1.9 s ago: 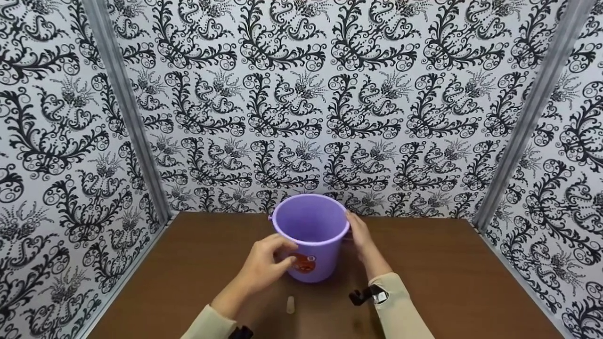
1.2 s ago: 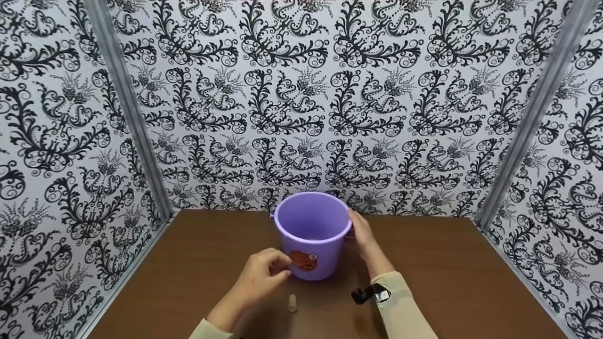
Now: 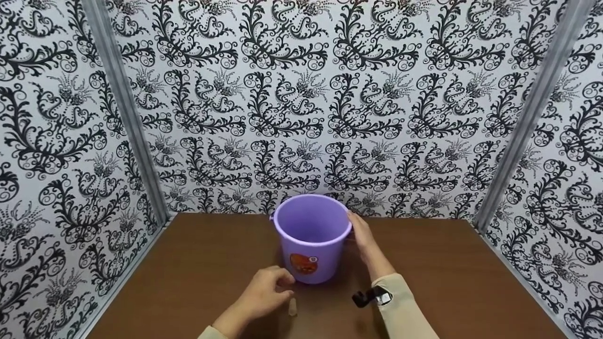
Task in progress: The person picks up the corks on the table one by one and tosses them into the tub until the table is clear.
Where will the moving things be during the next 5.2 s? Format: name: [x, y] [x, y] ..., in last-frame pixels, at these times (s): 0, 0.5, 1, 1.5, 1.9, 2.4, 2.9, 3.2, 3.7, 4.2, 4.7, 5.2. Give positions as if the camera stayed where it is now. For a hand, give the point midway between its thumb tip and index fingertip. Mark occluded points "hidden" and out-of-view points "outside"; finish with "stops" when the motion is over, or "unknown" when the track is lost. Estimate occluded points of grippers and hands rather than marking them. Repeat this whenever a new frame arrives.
small tan cork: [292, 306] [292, 306] [292, 306] [293, 304] [293, 302] [293, 303] [293, 303] [293, 303] [294, 301] [294, 292] [292, 287] [289, 279]
left hand: [294, 292] [291, 293] [295, 299] [296, 305] [295, 306] [296, 307] [296, 307] [296, 308] [296, 305] [299, 296] [297, 290] [294, 281]

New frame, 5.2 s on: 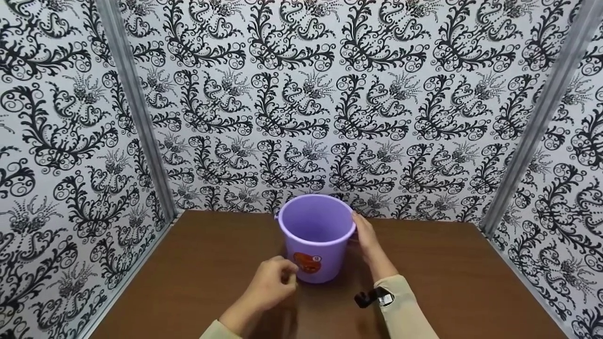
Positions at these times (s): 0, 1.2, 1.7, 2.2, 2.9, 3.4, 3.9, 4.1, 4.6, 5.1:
small tan cork: [292, 278] [279, 229] [289, 217] [294, 211] hidden hidden hidden hidden hidden hidden
left hand: [297, 280] [285, 230] [293, 219] [299, 214] [308, 220] [318, 211] [312, 212] [301, 219] [283, 240] [278, 247]

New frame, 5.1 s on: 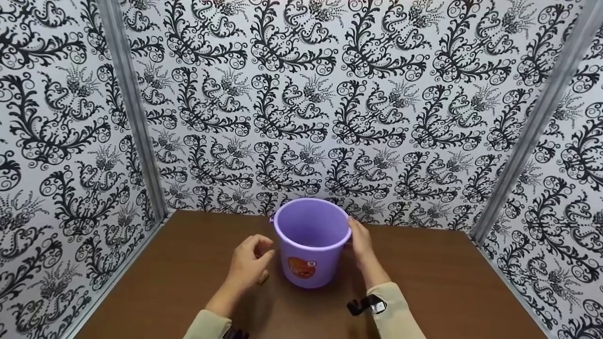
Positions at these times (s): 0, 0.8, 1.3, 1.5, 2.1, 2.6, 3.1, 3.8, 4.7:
left hand: [273, 251] [272, 261] [271, 264] [272, 265] [269, 261] [269, 270] [270, 274] stops

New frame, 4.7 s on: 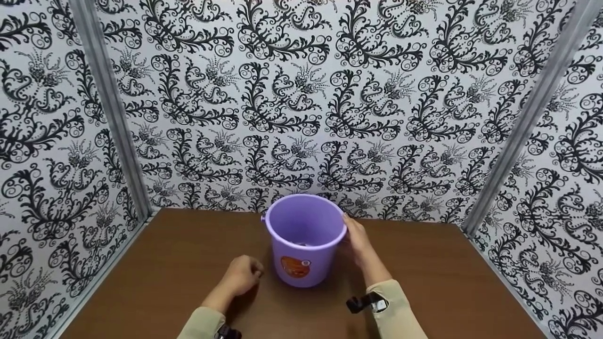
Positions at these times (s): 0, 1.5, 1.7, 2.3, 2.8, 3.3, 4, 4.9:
small tan cork: [257, 273] [259, 247] [259, 245] [266, 233] [273, 220] [284, 208] [297, 207] [307, 206]
left hand: [261, 277] [265, 254] [265, 250] [270, 237] [276, 226] [285, 214] [299, 213] [308, 211]

